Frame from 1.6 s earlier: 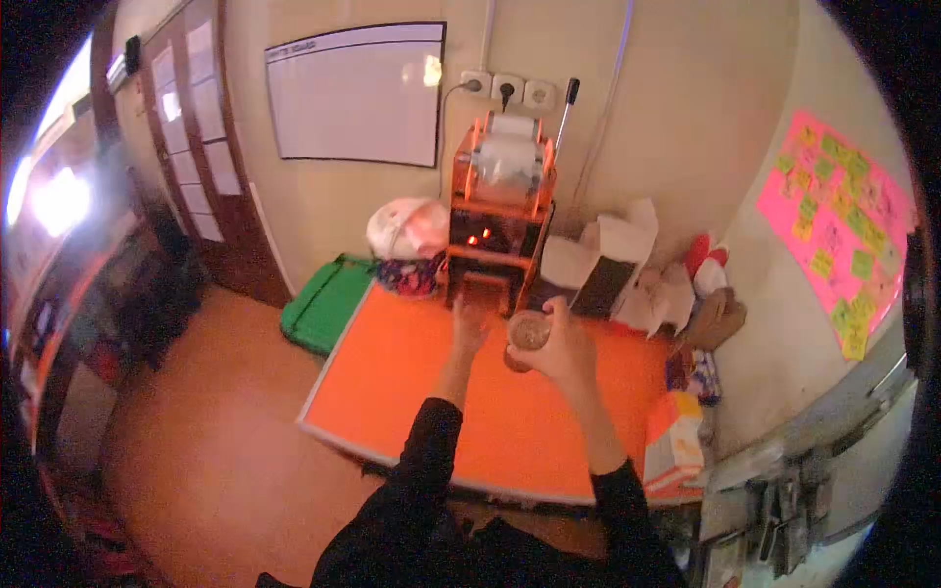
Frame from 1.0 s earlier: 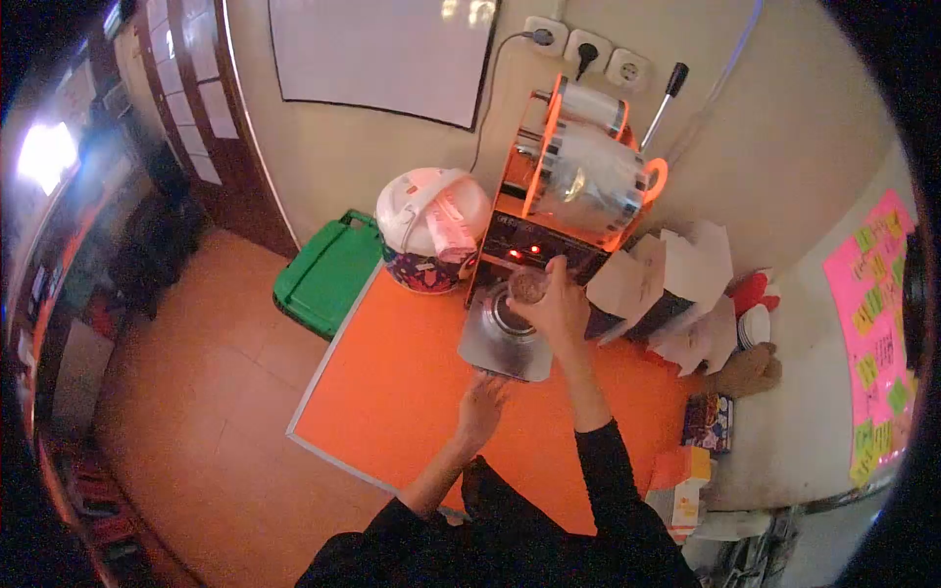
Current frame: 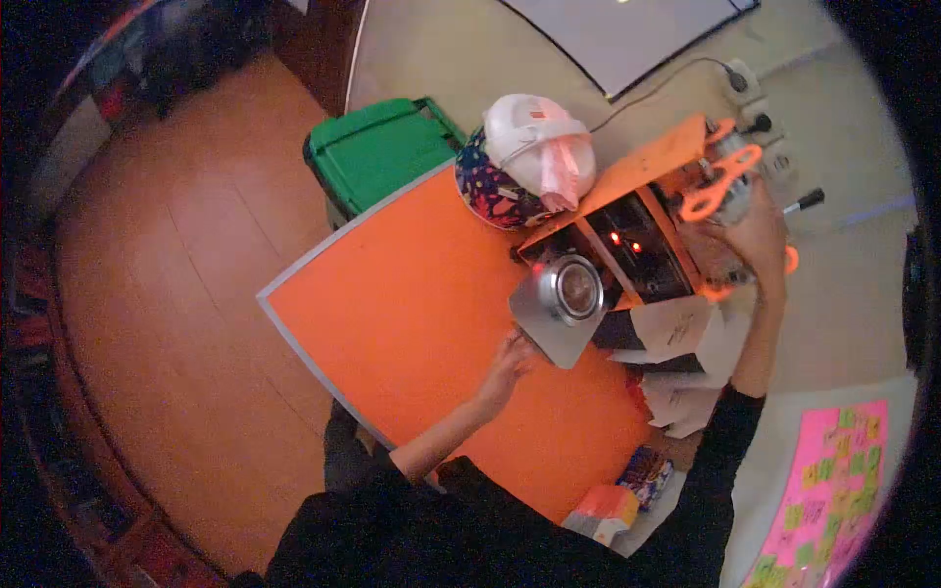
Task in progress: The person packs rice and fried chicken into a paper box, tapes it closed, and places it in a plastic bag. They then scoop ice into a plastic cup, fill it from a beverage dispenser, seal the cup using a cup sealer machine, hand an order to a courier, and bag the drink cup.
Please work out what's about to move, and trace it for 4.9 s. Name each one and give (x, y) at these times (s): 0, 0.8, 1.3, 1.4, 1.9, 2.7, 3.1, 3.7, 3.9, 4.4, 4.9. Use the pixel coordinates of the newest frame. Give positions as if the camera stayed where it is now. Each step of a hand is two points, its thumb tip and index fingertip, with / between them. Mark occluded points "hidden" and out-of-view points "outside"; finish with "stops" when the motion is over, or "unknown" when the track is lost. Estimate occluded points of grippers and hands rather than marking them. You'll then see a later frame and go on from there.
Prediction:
metal sliding tray of the cup sealer: (560, 309) (550, 306) (552, 306) (559, 306) (578, 275) hidden hidden hidden hidden hidden hidden
roll of sealing film: (731, 228) (722, 233) (769, 242) (770, 243) (739, 240) (774, 235) (804, 254) (841, 361) hidden hidden hidden
sealer lever with black grip: (810, 198) (810, 198) (810, 198) (810, 198) (810, 198) (810, 198) (824, 293) hidden hidden hidden hidden
left hand: (525, 348)/(523, 327) (528, 350)/(522, 327) (525, 337)/(523, 331) (530, 338)/(530, 333) (562, 289)/(563, 285) (749, 300)/(784, 259) (753, 294)/(788, 244) (743, 348)/(831, 274) (290, 470)/(184, 296) unknown
right hand: (705, 228)/(751, 178) (715, 229)/(741, 178) (786, 211)/(779, 200) (788, 205)/(782, 199) (758, 199)/(748, 189) (746, 185)/(732, 178) (853, 287)/(833, 292) (632, 506)/(615, 463) outside unknown

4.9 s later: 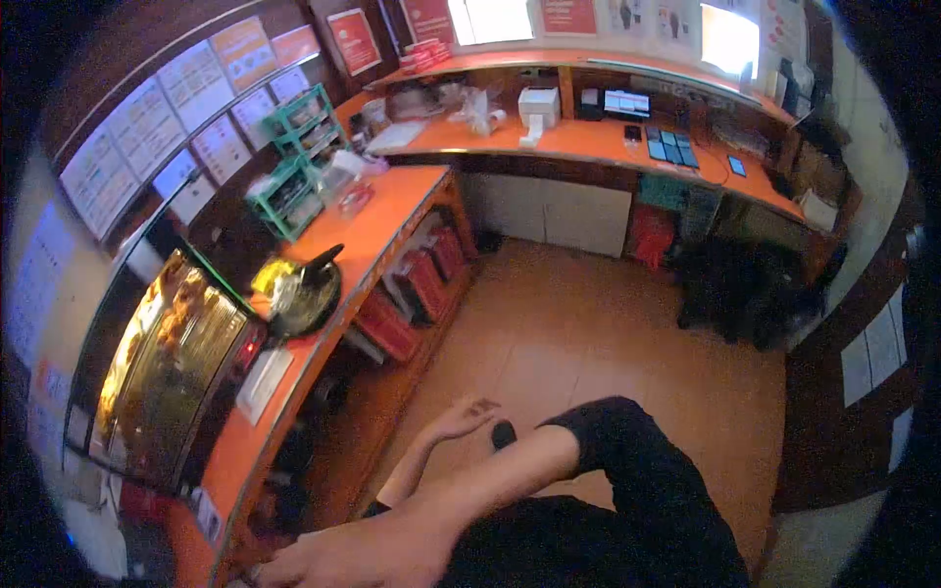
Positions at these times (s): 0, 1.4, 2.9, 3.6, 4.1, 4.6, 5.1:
white printed receipt: hidden (583, 92) (607, 100) (456, 104) (472, 96) (403, 57) hidden
left hand: (493, 411)/(496, 401) (586, 120)/(587, 108) (586, 92)/(595, 99) (478, 114)/(466, 116) (497, 105)/(483, 107) (441, 110)/(425, 115) (427, 150)/(421, 155)
right hand: outside (584, 92)/(584, 94) (600, 96)/(600, 100) (445, 90)/(435, 88) (457, 85)/(446, 80) (397, 53)/(394, 43) (363, 63)/(360, 52)

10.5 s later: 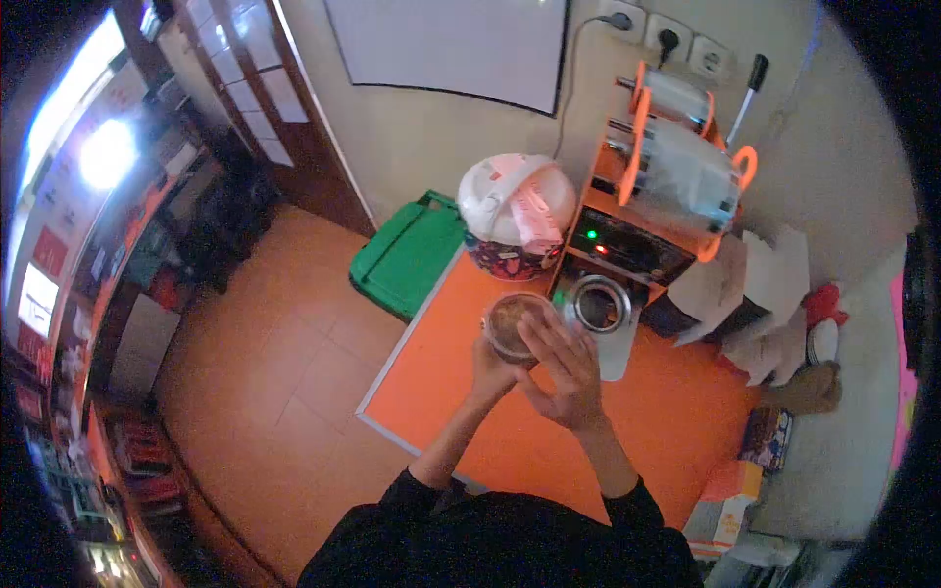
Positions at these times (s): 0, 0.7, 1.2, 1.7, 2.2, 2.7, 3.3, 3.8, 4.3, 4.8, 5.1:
clear plastic cup of iced drink: (513, 326) (253, 414) (151, 418) (102, 425) (85, 430) (90, 452) stops
clear plastic bag: hidden hidden hidden hidden (73, 426) (73, 426) (65, 420) (70, 422) (47, 390) (66, 414) (72, 411)
left hand: (543, 353)/(518, 308) (260, 424)/(246, 408) (152, 420)/(145, 416) (101, 417)/(98, 421) (85, 424)/(83, 429) (87, 443)/(91, 457) (84, 412)/(84, 414) (71, 415)/(67, 418) (69, 413)/(69, 417) stops
right hand: (516, 378)/(528, 332) (449, 281)/(453, 269) (113, 422)/(101, 403) (86, 420)/(78, 414) (73, 422)/(71, 423) (72, 420)/(71, 420) (57, 419)/(59, 417) (66, 422)/(67, 422) (43, 394)/(45, 393) (59, 403)/(60, 402) (67, 397)/(68, 402)

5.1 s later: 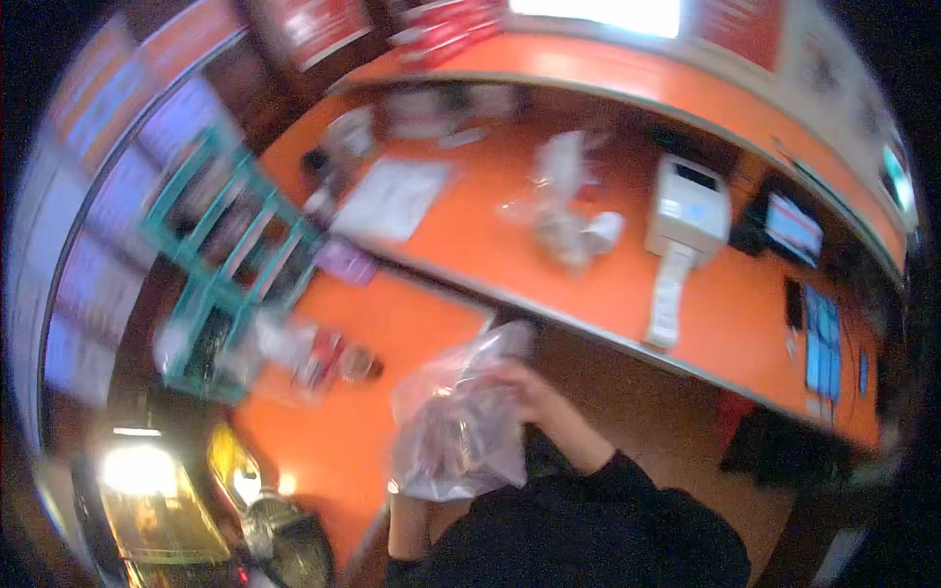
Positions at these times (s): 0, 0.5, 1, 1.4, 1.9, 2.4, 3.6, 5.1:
clear plastic bag: (459, 419) (493, 473) (500, 536) (379, 568) outside outside outside outside
left hand: (424, 423)/(451, 409) (440, 495)/(468, 477) (514, 535)/(501, 532) outside outside outside outside outside
right hand: (497, 370)/(476, 369) (574, 446)/(549, 430) (495, 550)/(502, 534) (385, 500)/(379, 476) outside unknown

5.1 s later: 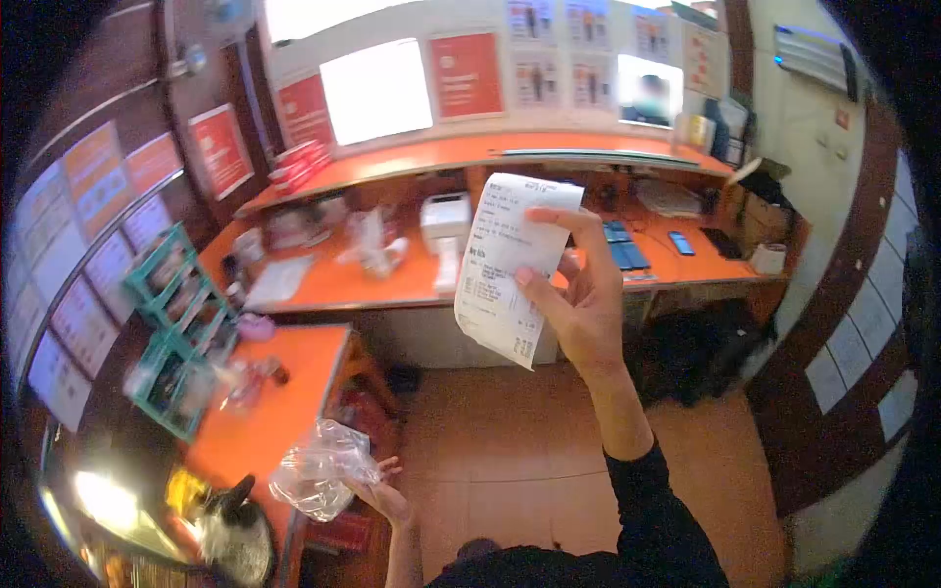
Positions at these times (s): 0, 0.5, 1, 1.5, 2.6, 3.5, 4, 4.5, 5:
white printed receipt: (512, 268) (602, 151) (620, 130) (651, 141) (650, 121) hidden hidden hidden hidden
clear plastic bag: (324, 470) (466, 276) (566, 142) (601, 138) (574, 117) (320, 393) (313, 394) (315, 392) (287, 372)
left hand: (356, 475)/(338, 459) (482, 268)/(458, 261) (608, 138)/(581, 126) (641, 142)/(617, 132) (598, 152)/(589, 145) (320, 427)/(295, 428) (308, 420)/(291, 414) (305, 402)/(290, 405) (278, 409)/(273, 399)
right hand: (518, 271)/(537, 216) (604, 166)/(608, 142) (618, 137)/(626, 127) (661, 145)/(663, 144) (586, 128)/(572, 119) (332, 354)/(314, 351) (296, 362)/(279, 361) (267, 359)/(257, 361) (309, 346)/(297, 343)

